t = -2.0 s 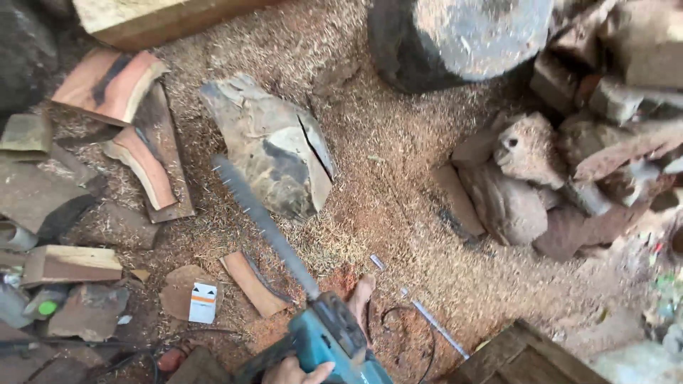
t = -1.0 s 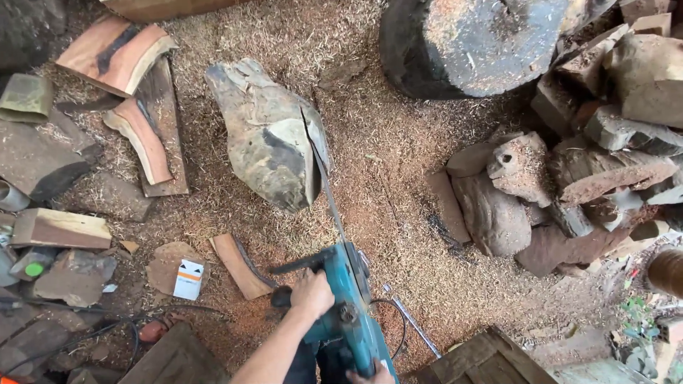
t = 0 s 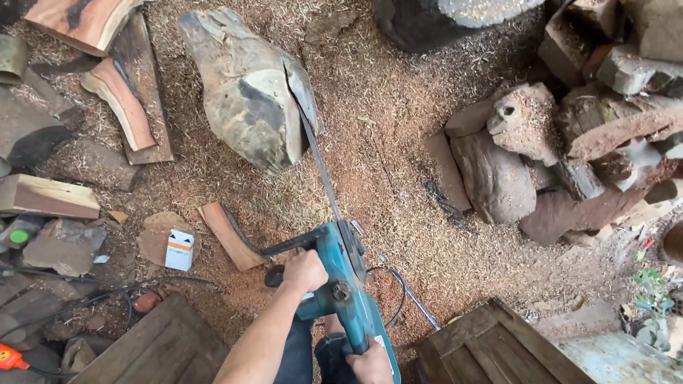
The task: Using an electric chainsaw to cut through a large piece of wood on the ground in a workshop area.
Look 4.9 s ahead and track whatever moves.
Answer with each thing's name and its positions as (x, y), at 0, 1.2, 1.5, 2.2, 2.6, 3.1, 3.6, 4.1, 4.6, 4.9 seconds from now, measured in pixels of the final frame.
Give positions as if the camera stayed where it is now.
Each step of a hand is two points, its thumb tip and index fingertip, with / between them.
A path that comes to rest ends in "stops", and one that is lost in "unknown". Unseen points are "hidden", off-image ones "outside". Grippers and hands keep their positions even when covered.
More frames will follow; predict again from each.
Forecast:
teal electric chainsaw: (338, 267) (335, 255) (343, 269) (332, 237) (340, 259) (339, 240) (324, 205) (325, 209) (331, 242) (313, 201)
left hand: (316, 273)/(317, 276) (312, 258)/(313, 262) (321, 275)/(318, 272) (307, 248)/(311, 251) (320, 265)/(319, 267) (345, 227)/(324, 235) (330, 194)/(313, 205) (330, 199)/(312, 209) (338, 228)/(318, 240) (320, 187)/(299, 199)
right hand: (349, 358)/(357, 343) (346, 341)/(349, 332) (354, 357)/(354, 348) (347, 328)/(346, 317) (355, 348)/(354, 338) (349, 311)/(349, 299) (331, 269)/(342, 262) (338, 282)/(340, 276) (348, 330)/(353, 319) (321, 294)/(321, 288)

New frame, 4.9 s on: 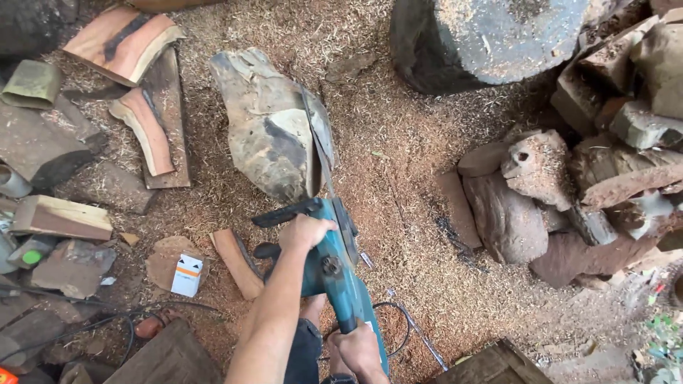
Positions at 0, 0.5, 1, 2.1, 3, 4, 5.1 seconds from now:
teal electric chainsaw: (331, 243) (337, 262) (337, 266) (324, 221) (338, 235) (334, 225) (341, 244)
left hand: (339, 230)/(317, 241) (345, 244)/(324, 255) (342, 246)/(323, 261) (326, 194)/(298, 203) (343, 217)/(322, 232) (349, 223)/(320, 223) (352, 242)/(328, 245)
right hand: (337, 339)/(335, 332) (342, 355)/(350, 351) (333, 348)/(345, 363) (318, 316)/(332, 311) (350, 306)/(353, 298) (343, 289)/(342, 284) (351, 314)/(357, 310)

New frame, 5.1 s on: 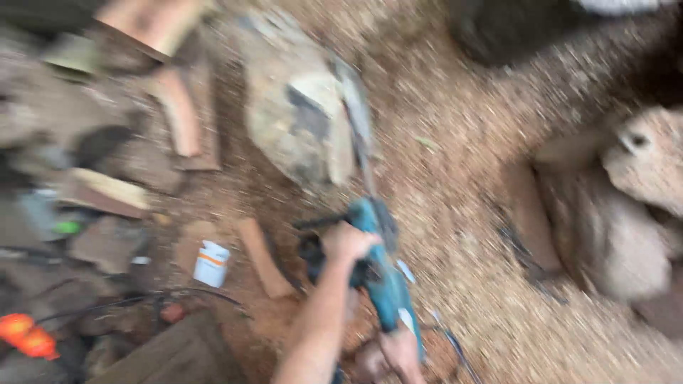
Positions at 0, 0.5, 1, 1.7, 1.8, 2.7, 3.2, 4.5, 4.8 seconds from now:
teal electric chainsaw: (370, 243) (372, 303) (369, 289) (378, 318) (377, 318) (375, 309) (365, 273) (365, 264) (368, 277)
left hand: (383, 240)/(353, 241) (378, 302)/(345, 298) (375, 285)/(343, 280) (384, 306)/(357, 318) (384, 308)/(358, 319) (380, 293)/(356, 306) (371, 252)/(345, 264) (371, 246)/(345, 259) (373, 257)/(348, 269)
right hand: (377, 332)/(385, 329) (344, 315)/(337, 313) outside/(386, 383) outside outside outside outside outside/(371, 374) outside

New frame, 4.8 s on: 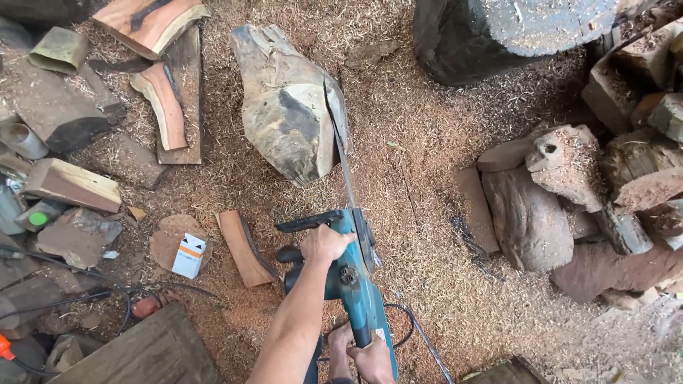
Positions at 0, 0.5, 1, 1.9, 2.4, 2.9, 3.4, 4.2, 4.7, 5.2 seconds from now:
teal electric chainsaw: (350, 253) (336, 228) (333, 221) (323, 176) (326, 178) (331, 214) (298, 132) (314, 192) (307, 150) (309, 161)
left hand: (355, 235)/(334, 246) (308, 228)/(312, 225) (302, 216)/(304, 220) (295, 171)/(298, 178) (297, 181)/(299, 185) (301, 210)/(302, 215) (265, 125)/(271, 135) (273, 155)/(276, 165) (275, 137)/(274, 144) (277, 150)/(280, 156)
right hand: (351, 350)/(355, 341) (331, 338)/(348, 340) (333, 337)/(352, 334) (311, 281)/(328, 286) (315, 284)/(325, 283) (317, 332)/(337, 331) (285, 245)/(306, 244) (301, 338)/(346, 324) (277, 266)/(308, 280) (280, 280)/(312, 291)

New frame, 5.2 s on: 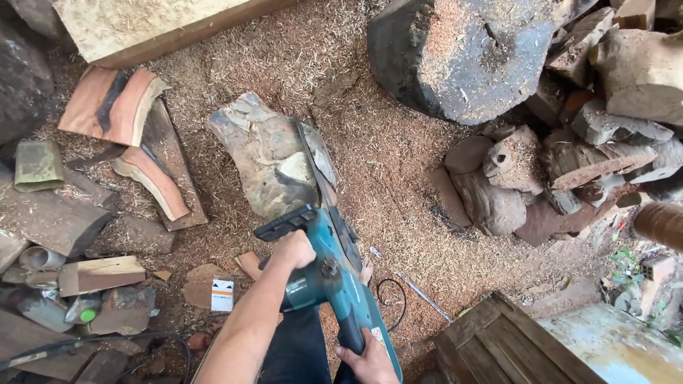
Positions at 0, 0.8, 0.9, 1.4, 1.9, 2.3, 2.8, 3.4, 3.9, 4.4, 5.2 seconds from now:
teal electric chainsaw: (326, 251) (330, 252) (332, 254) (329, 246) (330, 239) (331, 244) (348, 253) (350, 243) (344, 233) (346, 235) (347, 239)
left hand: (303, 257)/(307, 261) (308, 256)/(309, 260) (309, 258)/(309, 260) (309, 250)/(310, 251) (307, 245)/(308, 245) (310, 247)/(309, 241) (335, 262)/(331, 262) (363, 242)/(338, 246) (357, 234)/(331, 234) (358, 236)/(333, 236) (360, 239)/(336, 241)
right hand: (336, 349)/(355, 342) (337, 351)/(354, 345) (338, 351)/(356, 343) (336, 340)/(353, 335) (337, 334)/(353, 330) (340, 337)/(356, 333) (357, 317)/(372, 308) (359, 290)/(361, 281) (356, 277)/(357, 269) (357, 281)/(358, 274) (360, 286)/(361, 279)

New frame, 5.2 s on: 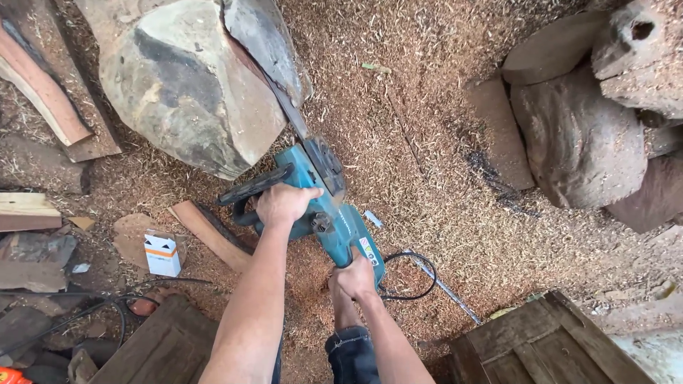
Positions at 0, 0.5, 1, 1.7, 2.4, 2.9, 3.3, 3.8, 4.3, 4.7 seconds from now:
teal electric chainsaw: (315, 194) (318, 188) (320, 188) (319, 190) (313, 194) (314, 179) stops
left hand: (324, 192)/(290, 195) (327, 186)/(294, 191) (331, 186)/(296, 192) (328, 190)/(293, 192) (321, 192)/(286, 193) (325, 176)/(287, 180) (324, 178)/(286, 181) (322, 175)/(284, 177) (325, 178)/(288, 184) (322, 176)/(287, 182)
right hand: (335, 271)/(339, 260) (337, 257)/(338, 246) (339, 251)/(341, 241) (338, 251)/(341, 242) (329, 270)/(335, 260) (332, 244)/(335, 236) (331, 239)/(335, 230) (331, 246)/(333, 236) (333, 254)/(336, 243) (333, 257)/(335, 245)

